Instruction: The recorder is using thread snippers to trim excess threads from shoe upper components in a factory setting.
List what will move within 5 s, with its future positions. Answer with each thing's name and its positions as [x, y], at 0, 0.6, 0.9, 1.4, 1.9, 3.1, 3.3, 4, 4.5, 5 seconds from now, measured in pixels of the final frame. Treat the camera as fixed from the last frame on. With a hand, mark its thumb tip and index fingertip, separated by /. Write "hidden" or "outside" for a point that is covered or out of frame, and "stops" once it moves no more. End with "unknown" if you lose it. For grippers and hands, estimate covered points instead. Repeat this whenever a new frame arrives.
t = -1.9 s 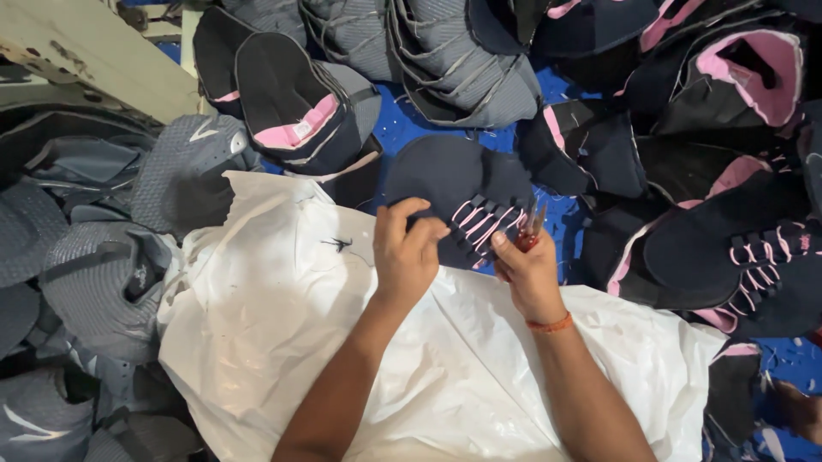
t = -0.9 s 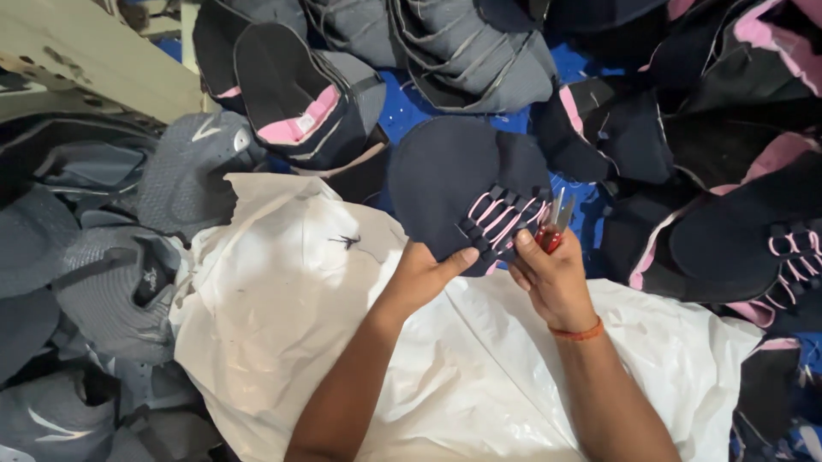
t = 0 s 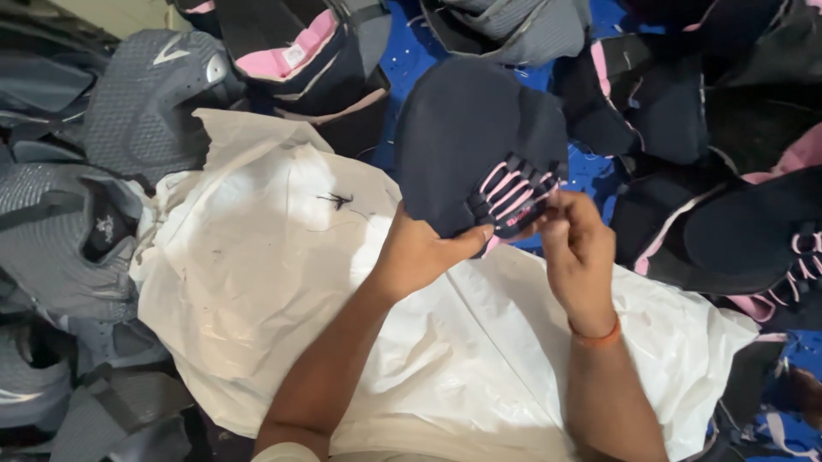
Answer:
navy shoe upper with pink laces: [480, 151] [466, 137] [481, 143] [489, 155] [474, 164] [465, 161] [461, 160] [462, 161] [461, 161] [476, 165]
red-handled thread snippers: [552, 205] [515, 224] [513, 226] [513, 234] [515, 239] [509, 239] [527, 243] [508, 240] [515, 231] [582, 224]
left hand: [489, 229]/[478, 194] [476, 219]/[469, 212] [478, 225]/[465, 227] [479, 234]/[466, 224] [478, 240]/[476, 186] [474, 230]/[472, 189] [472, 228]/[468, 189] [473, 227]/[470, 184] [469, 229]/[467, 181] [484, 243]/[484, 190]
right hand: [556, 207]/[546, 204] [508, 239]/[530, 206] [509, 241]/[523, 210] [509, 248]/[521, 223] [504, 257]/[533, 231] [505, 256]/[528, 241] [515, 259]/[540, 234] [503, 253]/[526, 235] [507, 245]/[528, 231] [535, 226]/[573, 196]

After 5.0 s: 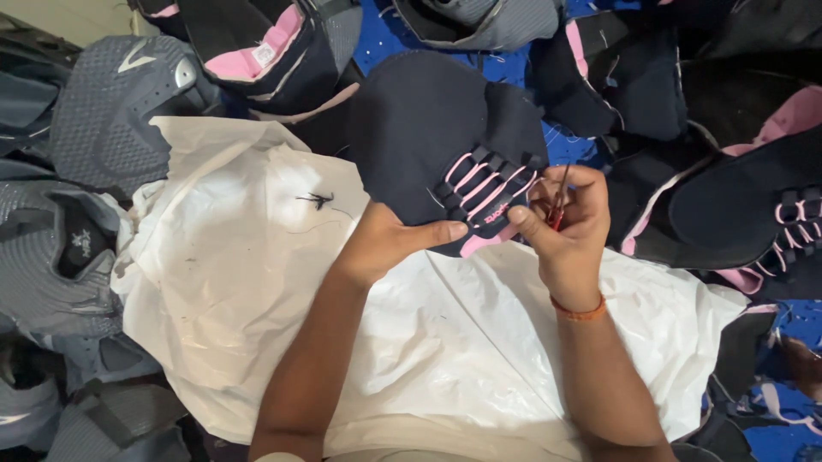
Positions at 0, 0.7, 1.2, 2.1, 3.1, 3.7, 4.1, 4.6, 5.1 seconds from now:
navy shoe upper with pink laces: [447, 151] [430, 168] [417, 153] [427, 152] [486, 177] [488, 174] [487, 185] stops
red-handled thread snippers: [559, 205] [538, 212] [506, 215] [496, 208] [591, 192] [593, 202] [592, 183] [576, 181] [596, 202]
left hand: [459, 231]/[458, 177] [449, 231]/[452, 189] [439, 199]/[437, 177] [443, 203]/[439, 185] [397, 163]/[397, 155] [412, 171]/[405, 172] [468, 246]/[474, 202] [466, 218]/[487, 191] [441, 199]/[450, 174]
right hand: [512, 210]/[549, 177] [504, 216]/[527, 200] [488, 228]/[517, 198] [487, 220]/[510, 209] [539, 211]/[540, 182] [541, 221]/[548, 186] [557, 197]/[551, 177] [568, 201]/[516, 191] [554, 241]/[539, 179]

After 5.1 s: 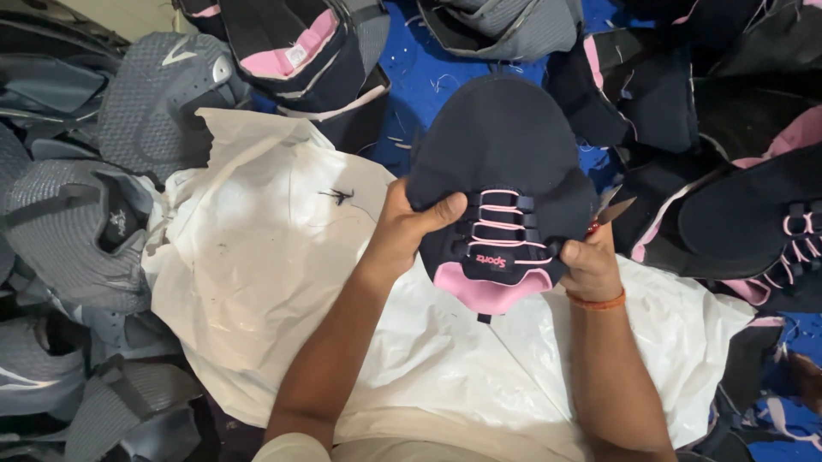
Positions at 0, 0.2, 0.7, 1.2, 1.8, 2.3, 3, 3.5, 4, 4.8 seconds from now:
navy shoe upper with pink laces: [501, 193] [503, 184] [504, 171] [500, 193] [521, 196] [539, 190] [541, 189] [534, 201] [539, 212] [537, 229]
red-handled thread snippers: [605, 213] [602, 216] [593, 215] [600, 219] [629, 211] [652, 208] [664, 220] [649, 219] [662, 221] [645, 225]
left hand: [459, 200]/[467, 179] [464, 179]/[437, 136] [508, 250]/[526, 227] [477, 248]/[476, 251] [476, 244]/[482, 234] [506, 244]/[497, 234] [493, 239]/[491, 225] [475, 234]/[468, 233] [515, 274]/[508, 242] [511, 239]/[505, 236]
right hand: [564, 249]/[550, 190] [558, 236]/[555, 180] [547, 215]/[552, 181] [547, 227]/[543, 214] [582, 226]/[581, 179] [600, 221]/[619, 165] [606, 239]/[607, 218] [595, 239]/[601, 238] [601, 242]/[599, 229] [598, 258]/[609, 255]

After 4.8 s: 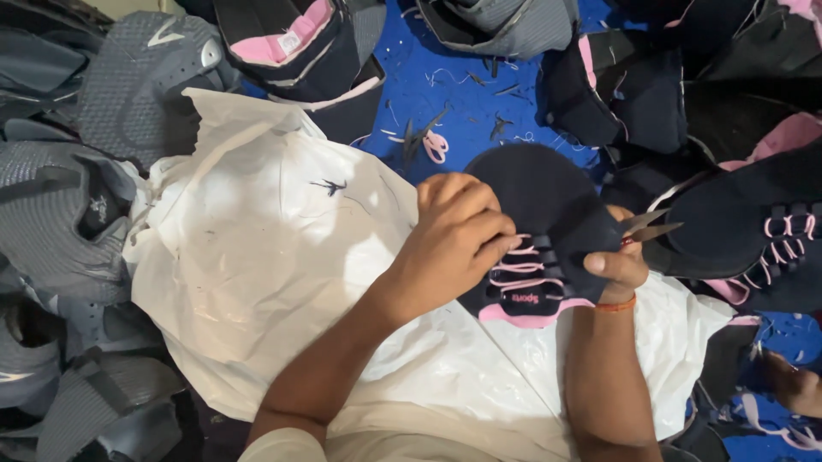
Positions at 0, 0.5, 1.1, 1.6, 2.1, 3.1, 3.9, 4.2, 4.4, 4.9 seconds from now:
navy shoe upper with pink laces: [537, 231] [523, 231] [511, 212] [541, 223] [526, 215] [518, 198] [529, 177] [544, 146] [528, 154] [534, 183]
red-handled thread snippers: [641, 230] [633, 235] [606, 233] [642, 233] [637, 228] [621, 205] [628, 186] [606, 192] [603, 189] [586, 212]
left hand: [514, 241]/[508, 237] [499, 228]/[497, 220] [475, 207]/[468, 210] [507, 248]/[521, 217] [478, 248]/[487, 208] [482, 235]/[496, 203] [478, 196]/[483, 168] [513, 242]/[534, 206] [503, 227]/[506, 180] [514, 244]/[501, 206]
right hand: [595, 261]/[604, 258] [585, 264]/[591, 253] [556, 260]/[557, 240] [588, 258]/[589, 245] [580, 249]/[579, 211] [587, 203]/[586, 194] [607, 177]/[591, 165] [608, 169]/[584, 180] [607, 167]/[580, 172] [557, 217]/[544, 196]

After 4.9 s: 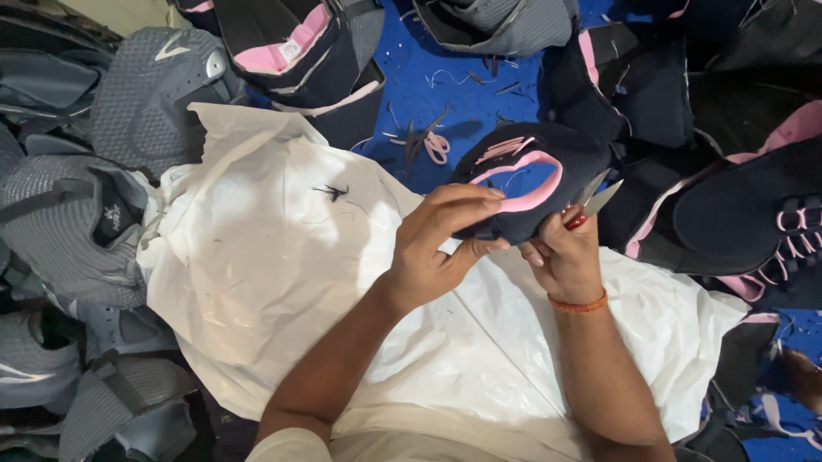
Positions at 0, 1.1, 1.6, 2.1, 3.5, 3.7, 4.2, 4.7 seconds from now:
navy shoe upper with pink laces: [529, 180] [534, 184] [492, 183] [505, 175] [490, 170] [496, 167] [506, 169] [513, 173]
red-handled thread snippers: [587, 208] [588, 203] [534, 202] [495, 213] [486, 217] [485, 217] [482, 220] [526, 218]
left hand: [508, 243]/[492, 205] [476, 217]/[481, 208] [432, 204]/[439, 192] [441, 210]/[459, 193] [453, 210]/[464, 205] [460, 199]/[462, 199] stops
right hand: [556, 214]/[544, 193] [552, 207]/[555, 185] [535, 199]/[534, 197] [479, 227]/[507, 203] [480, 229]/[494, 212] [477, 229]/[498, 205] [476, 235]/[500, 217] [512, 230]/[527, 218]

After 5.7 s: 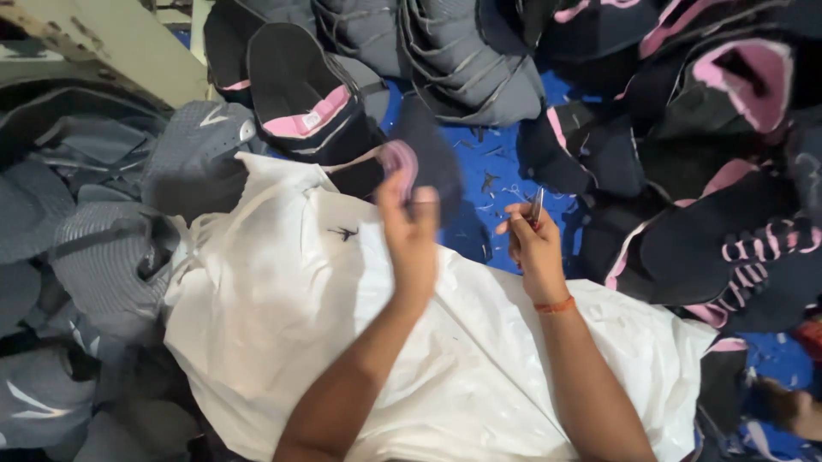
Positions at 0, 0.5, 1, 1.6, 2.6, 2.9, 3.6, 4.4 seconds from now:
red-handled thread snippers: [536, 213] [574, 241] [592, 227] [643, 225] [689, 209] [690, 222] [691, 204] [699, 193]
navy shoe upper with pink laces: [593, 28] [593, 28] [593, 28] [591, 107] [485, 258] [485, 258] [485, 258] hidden
upturned dark shoe upper with pink lining: [726, 96] [726, 96] [726, 96] [726, 96] [707, 100] [582, 174] [466, 145] [466, 145]
left hand: [427, 188]/[411, 167] [610, 331]/[626, 314] [547, 129]/[556, 106] [611, 131]/[618, 117] [679, 59]/[714, 31] [537, 161]/[569, 127] [679, 32]/outside outside
right hand: [515, 212]/[509, 210] [556, 234]/[548, 231] [581, 217]/[567, 212] [633, 211]/[620, 204] [671, 195]/[662, 187] [685, 197]/[677, 190] [671, 192]/[663, 183] [678, 179]/[671, 172]

